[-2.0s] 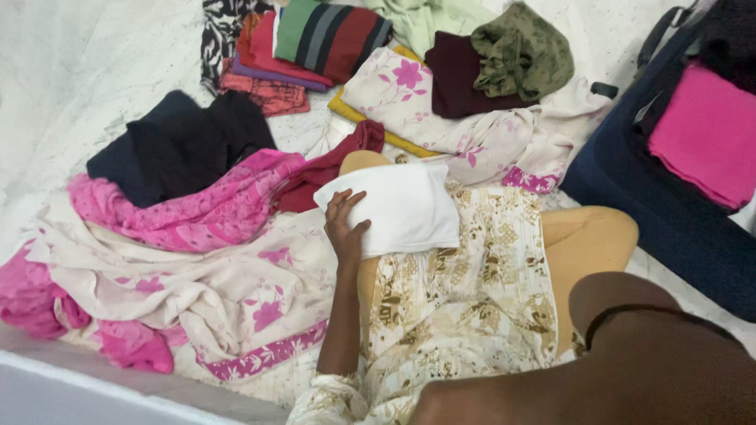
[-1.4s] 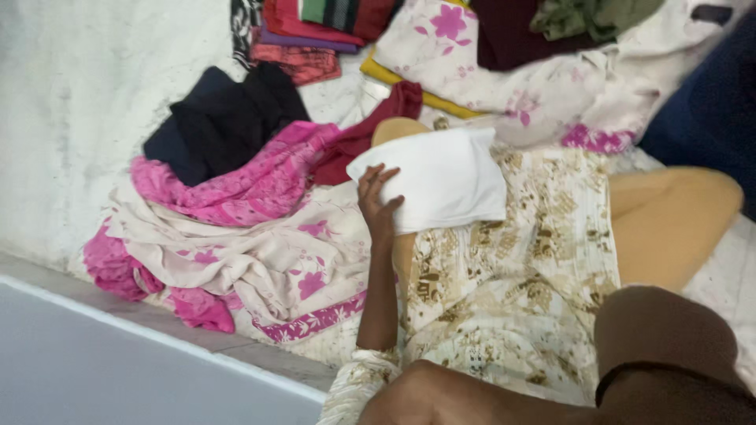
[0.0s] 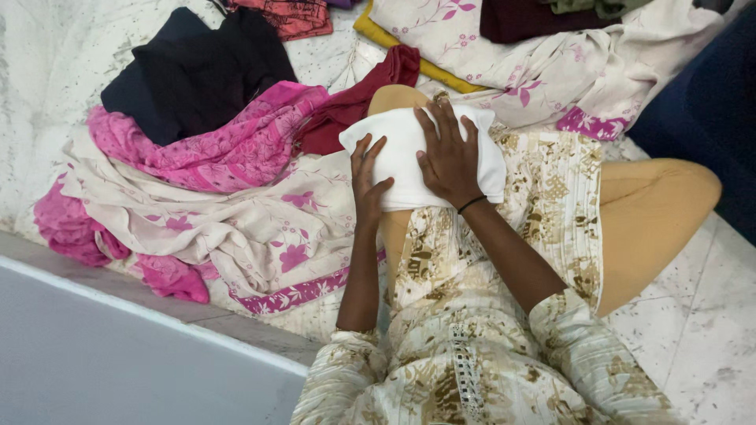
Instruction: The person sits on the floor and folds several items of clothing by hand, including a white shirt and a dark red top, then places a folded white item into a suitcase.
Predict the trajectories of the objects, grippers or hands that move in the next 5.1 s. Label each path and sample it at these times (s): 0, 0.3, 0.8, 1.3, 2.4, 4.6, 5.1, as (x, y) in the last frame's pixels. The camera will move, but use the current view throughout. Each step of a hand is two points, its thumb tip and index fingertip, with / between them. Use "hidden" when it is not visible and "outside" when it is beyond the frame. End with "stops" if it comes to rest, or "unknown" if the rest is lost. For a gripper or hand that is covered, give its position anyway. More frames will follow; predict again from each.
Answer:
white folded shirt: (423, 158) (410, 165) (420, 175) (387, 124) (407, 172) outside outside
left hand: (394, 183)/(383, 140) (382, 186)/(373, 139) (360, 170)/(357, 124) (297, 154)/(311, 132) (396, 195)/(379, 163) (474, 164)/(498, 140) (482, 169)/(514, 155)
right hand: (419, 154)/(421, 108) (429, 150)/(435, 108) (448, 148)/(447, 129) (469, 121)/(484, 99) (451, 188)/(451, 156) outside outside

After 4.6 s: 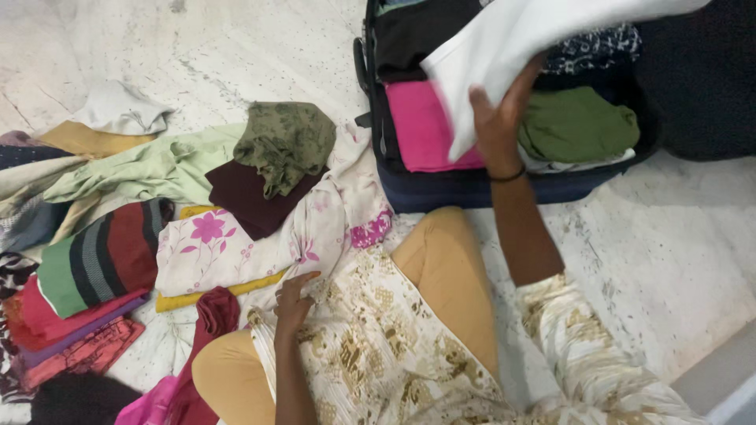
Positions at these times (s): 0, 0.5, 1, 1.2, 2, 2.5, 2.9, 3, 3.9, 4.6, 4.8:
white folded shirt: (520, 35) (440, 28) (426, 37) (386, 47) stops
dark maroon top: (252, 201) (252, 201) (252, 201) (252, 201) (276, 171) (252, 251) (264, 385) (276, 371) (287, 354) (299, 351) (292, 360)
left hand: (312, 299)/(313, 270) (320, 299)/(333, 270) (315, 292)/(324, 258) (314, 289)/(322, 255) (303, 299)/(310, 264) (261, 328)/(186, 321) outside (250, 424)/(228, 412) (205, 356)/(192, 348) (212, 371)/(217, 372) (219, 405)/(186, 386)
right hand: (469, 88)/(509, 54) (456, 66)/(420, 44) (445, 77)/(444, 43) (360, 122)/(353, 113) (297, 193)/(298, 175) (284, 214)/(257, 193) (231, 297)/(213, 292) (254, 282)/(243, 278) (298, 265)/(293, 259) (295, 274)/(292, 273) (307, 273)/(293, 267)

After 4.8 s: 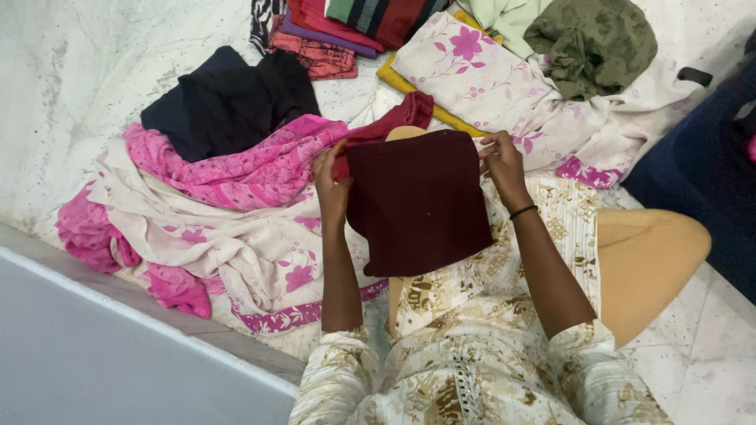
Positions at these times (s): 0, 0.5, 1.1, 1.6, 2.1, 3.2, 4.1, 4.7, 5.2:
dark maroon top: (419, 202) (415, 205) (417, 203) (411, 199) (410, 196) (410, 200) (420, 212) (426, 220) (426, 160)
left hand: (350, 180)/(345, 146) (412, 192)/(398, 151) (387, 205)/(378, 162) (406, 241)/(396, 203) (397, 241)/(392, 202) (398, 250)/(395, 212) (408, 200)/(398, 156) (389, 184)/(380, 137) (370, 140)/(393, 87)
right hand: (489, 155)/(484, 141) (420, 184)/(412, 142) (477, 164)/(478, 143) (418, 221)/(413, 183) (508, 204)/(497, 188) (471, 194)/(472, 200) (427, 178)/(422, 146) (441, 171)/(448, 154) (466, 143)/(494, 102)

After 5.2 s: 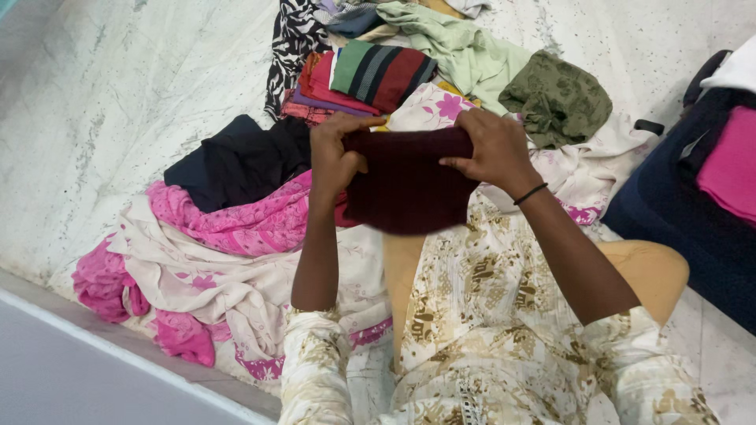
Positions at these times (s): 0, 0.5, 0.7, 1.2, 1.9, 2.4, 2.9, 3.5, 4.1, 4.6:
dark maroon top: (409, 181) (414, 228) (409, 225) (412, 218) (413, 212) (410, 214) (412, 219) stops
left hand: (360, 165)/(376, 121) (357, 288)/(386, 265) (353, 279)/(381, 260) (396, 235)/(387, 206) (392, 193)/(367, 157) (390, 210)/(379, 178) (389, 200)/(386, 164) (391, 238)/(383, 204) (370, 257)/(350, 226) (357, 267)/(345, 232)
right hand: (443, 167)/(463, 134) (465, 283)/(453, 258) (466, 266)/(454, 249) (405, 235)/(405, 194) (421, 189)/(419, 151) (458, 204)/(462, 193) (408, 185)/(406, 159) (416, 231)/(415, 198) (438, 251)/(437, 217) (386, 283)/(387, 230)

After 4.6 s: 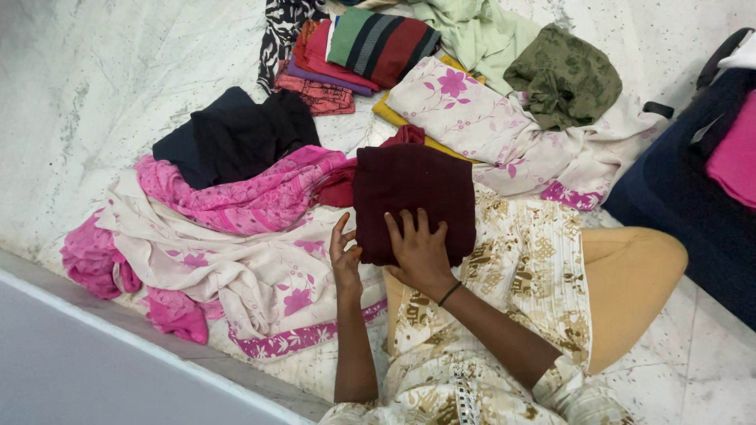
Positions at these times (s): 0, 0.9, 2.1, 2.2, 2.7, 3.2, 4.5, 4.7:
dark maroon top: (415, 204) (434, 200) (421, 214) (424, 217) (418, 216) stops
left hand: (358, 251)/(345, 215) (364, 239)/(340, 192) (393, 230)/(398, 190) (413, 214)/(405, 175) (401, 213)/(390, 184) (382, 232)/(377, 195) (393, 205)/(395, 170) (393, 205)/(391, 175)
right hand: (388, 268)/(390, 213) (488, 176)/(471, 169) (425, 213)/(431, 170) (420, 205)/(422, 164) (430, 205)/(426, 172) (430, 209)/(435, 173) (417, 199)/(411, 163) (420, 200)/(413, 163)

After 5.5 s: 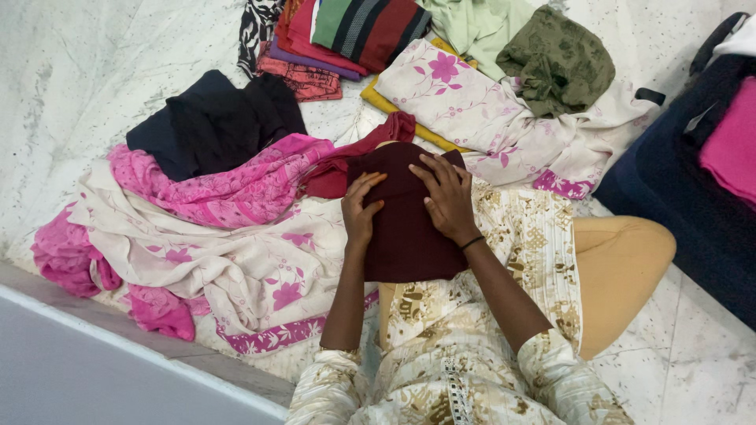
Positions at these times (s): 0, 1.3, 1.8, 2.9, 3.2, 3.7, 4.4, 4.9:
dark maroon top: (409, 214) (409, 213) (410, 213) (408, 211) (410, 148) (403, 202) stops
left hand: (382, 204)/(382, 176) (381, 206)/(381, 178) (381, 206)/(380, 179) (345, 185)/(320, 131) (329, 152)/(274, 84) (306, 274)/(331, 236) (392, 217)/(368, 189) (387, 219)/(366, 190)
right hand: (420, 196)/(413, 165) (439, 195)/(440, 195) (440, 196)/(443, 196) (452, 173)/(457, 151) (470, 133)/(500, 103) (485, 244)/(475, 235) (410, 211)/(399, 177) (413, 218)/(404, 187)

